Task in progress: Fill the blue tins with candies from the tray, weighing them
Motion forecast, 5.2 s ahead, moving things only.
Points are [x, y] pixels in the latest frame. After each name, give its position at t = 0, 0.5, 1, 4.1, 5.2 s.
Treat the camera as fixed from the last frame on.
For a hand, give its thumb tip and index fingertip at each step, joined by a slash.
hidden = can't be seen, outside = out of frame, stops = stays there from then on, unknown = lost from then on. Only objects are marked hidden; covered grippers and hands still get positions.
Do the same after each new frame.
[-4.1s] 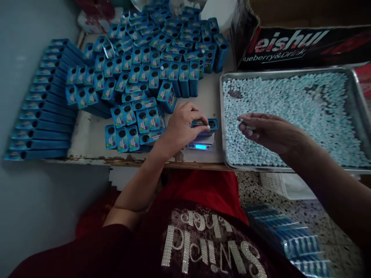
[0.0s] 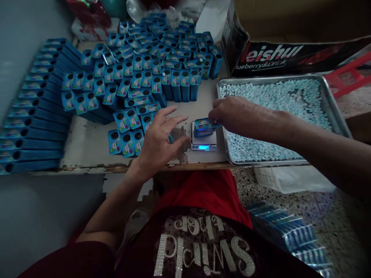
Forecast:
left hand: [191, 136]/[187, 118] [179, 133]/[179, 118] [187, 132]/[192, 120] [116, 150]/[108, 139] [143, 148]/[145, 143]
right hand: [223, 118]/[214, 125] [233, 120]/[232, 118] [247, 128]/[249, 126] [174, 119]/[164, 118] [262, 118]/[264, 116]

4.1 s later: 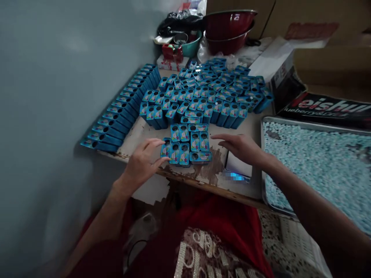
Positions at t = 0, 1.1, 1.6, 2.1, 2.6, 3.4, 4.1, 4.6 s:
blue candy tin: [204, 141] [204, 141] [204, 141] [204, 141] [204, 141] [271, 159] [270, 157] [250, 159]
blue candy tin: [200, 157] [200, 157] [200, 157] [214, 148] [217, 138] stops
left hand: [166, 155]/[165, 145] [188, 161]/[192, 157] [201, 163]/[208, 154] [217, 151]/[214, 141] [225, 154]/[235, 140] [260, 155]/[274, 153] [258, 154]/[271, 152] [258, 170]/[245, 152]
right hand: [218, 143]/[208, 140] [311, 167]/[315, 166] [272, 158]/[273, 155] [260, 158]/[262, 153] unknown

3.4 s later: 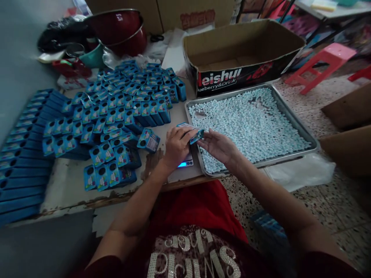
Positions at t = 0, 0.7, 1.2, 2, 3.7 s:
blue candy tin: [195, 137] [194, 136] [178, 146] [173, 147] [165, 125]
left hand: [188, 137]/[197, 131] [187, 137]/[195, 131] [186, 152]/[178, 140] [145, 155]/[143, 144] [160, 128]/[169, 120]
right hand: [207, 129]/[204, 129] [201, 136]/[200, 131] [197, 131]/[201, 131] [177, 140]/[183, 141] [179, 119]/[180, 125]

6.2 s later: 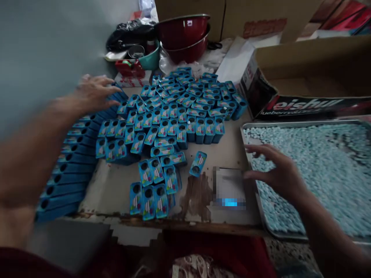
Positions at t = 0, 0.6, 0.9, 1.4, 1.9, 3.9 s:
blue candy tin: [198, 164] [195, 158] [213, 166] [237, 180] stops
left hand: [121, 103]/[121, 95] [116, 184]/[126, 172] [133, 199]/[144, 187] [180, 214]/[193, 205] [192, 209]/[199, 200] [205, 164]/[208, 158]

